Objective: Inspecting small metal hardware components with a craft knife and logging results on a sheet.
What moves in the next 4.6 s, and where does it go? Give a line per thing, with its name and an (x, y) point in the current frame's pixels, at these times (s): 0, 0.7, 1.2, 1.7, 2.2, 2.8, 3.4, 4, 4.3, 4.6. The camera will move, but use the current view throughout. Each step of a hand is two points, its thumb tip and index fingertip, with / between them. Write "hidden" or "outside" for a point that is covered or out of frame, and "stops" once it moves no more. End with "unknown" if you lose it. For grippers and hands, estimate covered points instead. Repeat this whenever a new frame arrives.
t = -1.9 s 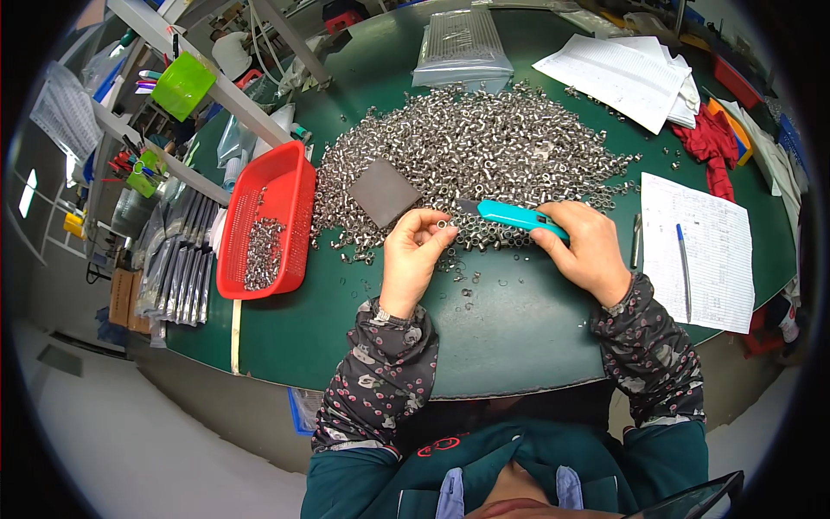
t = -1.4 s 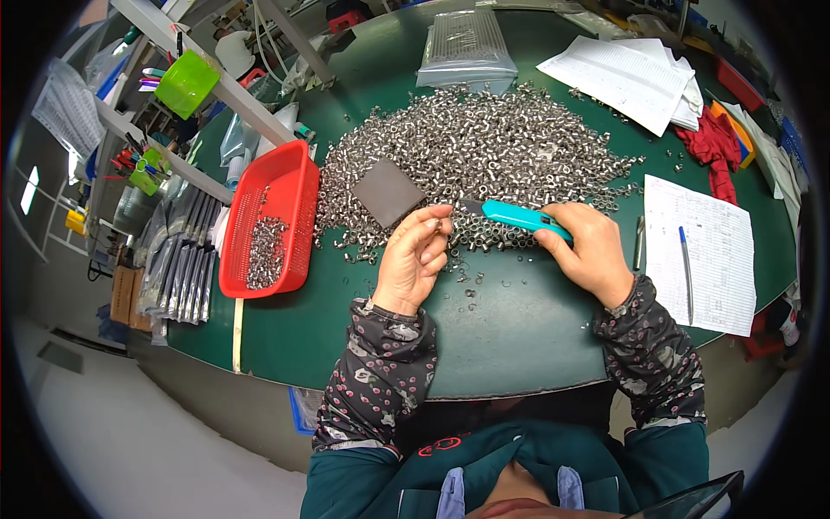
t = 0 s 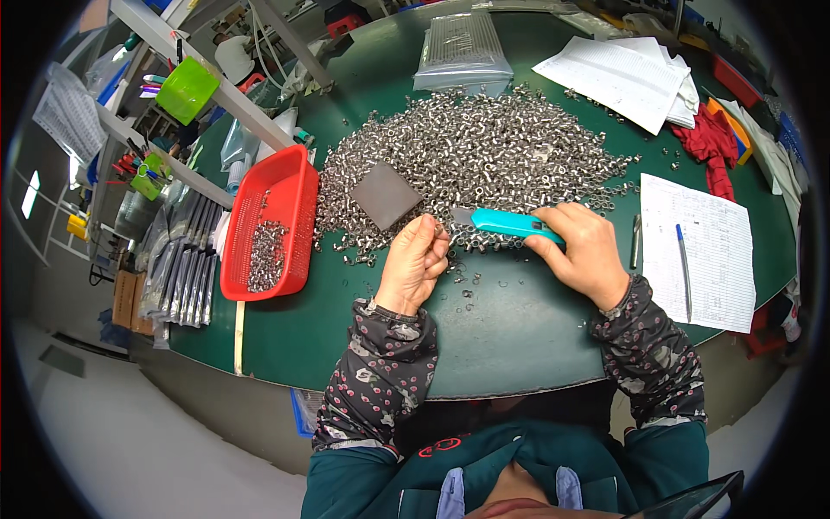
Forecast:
small metal ring fitting: hidden hidden hidden hidden hidden (491, 265) (490, 256) (452, 233) (441, 227) (442, 222)
left hand: (423, 215)/(438, 229) (469, 242)/(464, 242) (476, 252)/(471, 248) (467, 262)/(467, 248) (465, 252)/(458, 251) (486, 256)/(483, 248) (481, 250)/(483, 241) (437, 224)/(454, 229) (427, 219)/(441, 221) (428, 219)/(444, 216)
right hand: (532, 244)/(538, 220) (537, 230)/(546, 210) (533, 236)/(543, 215) (533, 237)/(543, 217) (531, 237)/(540, 216) (493, 273)/(496, 262) (496, 265)/(500, 257) (524, 252)/(533, 240) (525, 251)/(539, 237) (526, 248)/(540, 237)

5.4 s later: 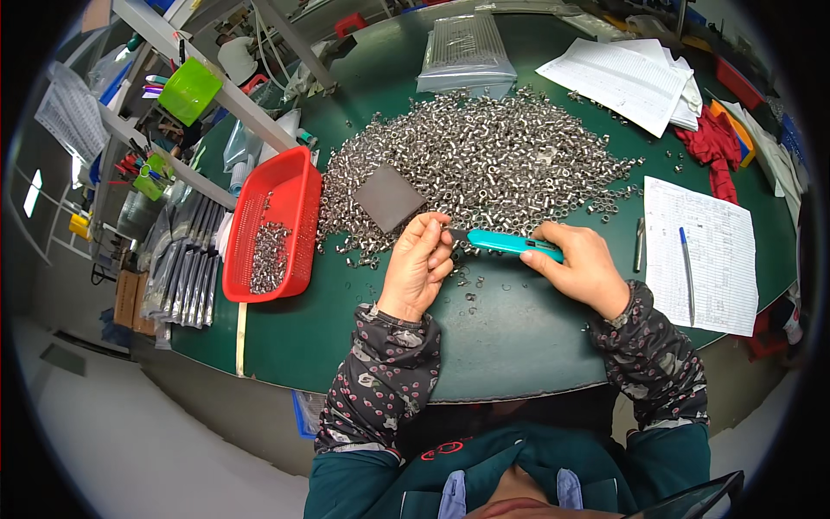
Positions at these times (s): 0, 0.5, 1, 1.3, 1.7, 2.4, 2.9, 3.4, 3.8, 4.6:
small metal ring fitting: (445, 227) (445, 231) (446, 233) (446, 233) (446, 234) (445, 237) (448, 242) (456, 255) (452, 238) (450, 230)
left hand: (431, 222)/(442, 219) (433, 222)/(444, 223) (433, 222)/(445, 224) (433, 223)/(445, 225) (436, 221)/(447, 226) (432, 219)/(447, 232) (439, 220)/(448, 242) (457, 235)/(456, 258) (440, 226)/(451, 237) (440, 227)/(446, 222)
right hand: (527, 259)/(539, 246) (526, 259)/(535, 249) (527, 257)/(539, 237) (529, 256)/(540, 231) (532, 257)/(542, 232) (533, 258)/(542, 234) (535, 257)/(546, 236) (548, 252)/(551, 225) (544, 251)/(553, 223) (531, 259)/(540, 246)

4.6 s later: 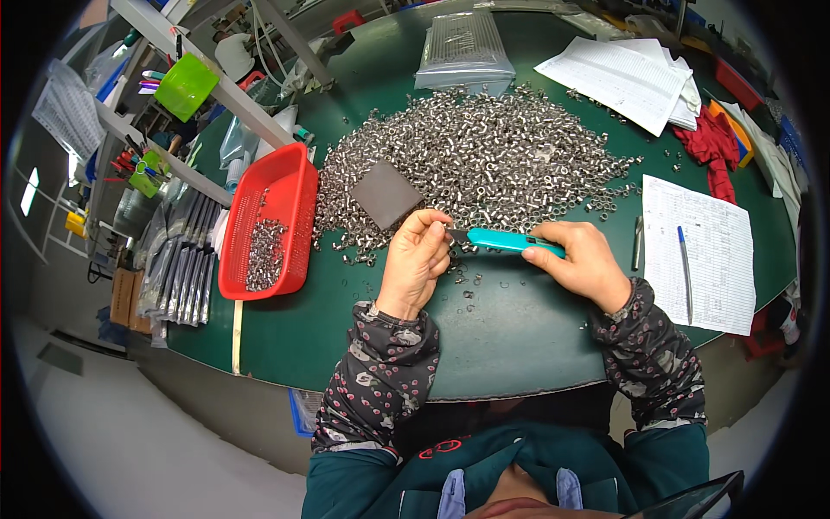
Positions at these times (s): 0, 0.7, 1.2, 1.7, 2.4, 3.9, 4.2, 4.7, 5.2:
teal craft knife: (504, 240) (505, 233) (515, 219) (514, 222) (508, 235) (513, 224) (506, 234) stops
right hand: (529, 257)/(538, 244) (535, 248)/(545, 223) (538, 238)/(554, 217) (538, 240)/(551, 222) (530, 250)/(546, 236) (536, 242)/(548, 225) (533, 251)/(541, 234) (529, 257)/(539, 243) (529, 251)/(541, 231)

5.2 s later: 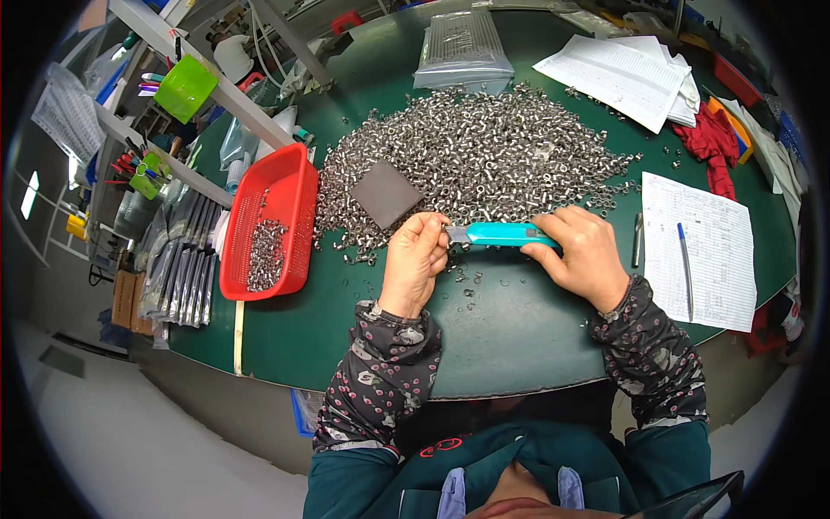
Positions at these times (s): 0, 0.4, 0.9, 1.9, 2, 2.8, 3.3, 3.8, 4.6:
teal craft knife: (503, 234) (505, 235) (502, 237) (511, 240) (513, 238) (504, 235) (504, 236) (515, 226) (536, 254)
small metal ring fitting: (445, 228) (444, 231) (442, 234) (456, 253) (460, 252) (443, 221) (447, 225) (443, 225) (438, 221)
left hand: (434, 218)/(443, 221) (433, 218)/(445, 226) (432, 216)/(445, 229) (458, 239)/(454, 257) (460, 240)/(458, 258) (433, 219)/(439, 216) (436, 221)/(443, 220) (430, 217)/(445, 223) (429, 217)/(442, 214)
right hand: (529, 249)/(541, 229) (530, 252)/(542, 229) (529, 253)/(541, 231) (547, 245)/(550, 217) (548, 243)/(550, 215) (531, 251)/(536, 234) (530, 249)/(539, 234) (543, 245)/(554, 221) (568, 266)/(573, 240)

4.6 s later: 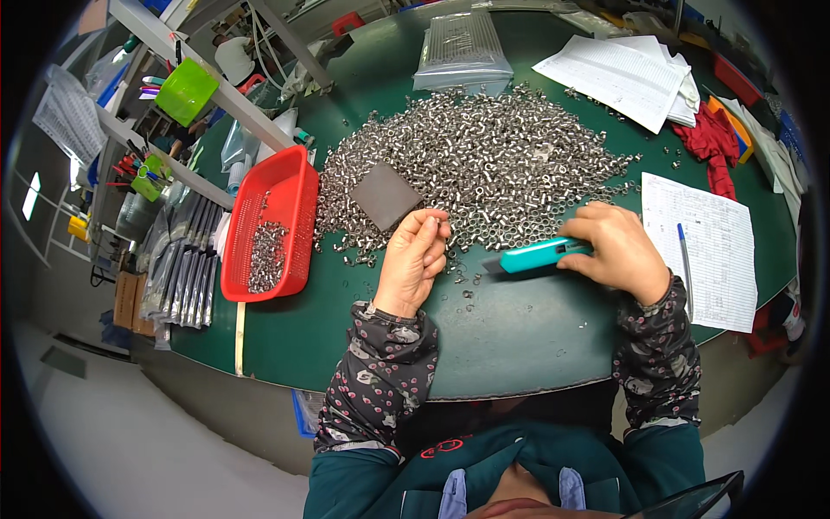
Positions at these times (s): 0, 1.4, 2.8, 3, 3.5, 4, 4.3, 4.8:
teal craft knife: (536, 256) (514, 219) (510, 227) (516, 213) (513, 216) (512, 226) (508, 233) (504, 239)
left hand: (430, 218)/(442, 216) (431, 219)/(440, 215) (425, 220)/(442, 220) (419, 213)/(436, 228) (464, 253)/(457, 247) (440, 227)/(442, 223) (435, 223)/(440, 215) (429, 219)/(443, 218)
right hand: (567, 267)/(573, 242) (539, 237)/(550, 225) (536, 243)/(538, 244) (540, 231)/(541, 233) (537, 234)/(539, 232) (535, 243)/(539, 238) (532, 249)/(538, 238) (531, 255)/(539, 243)

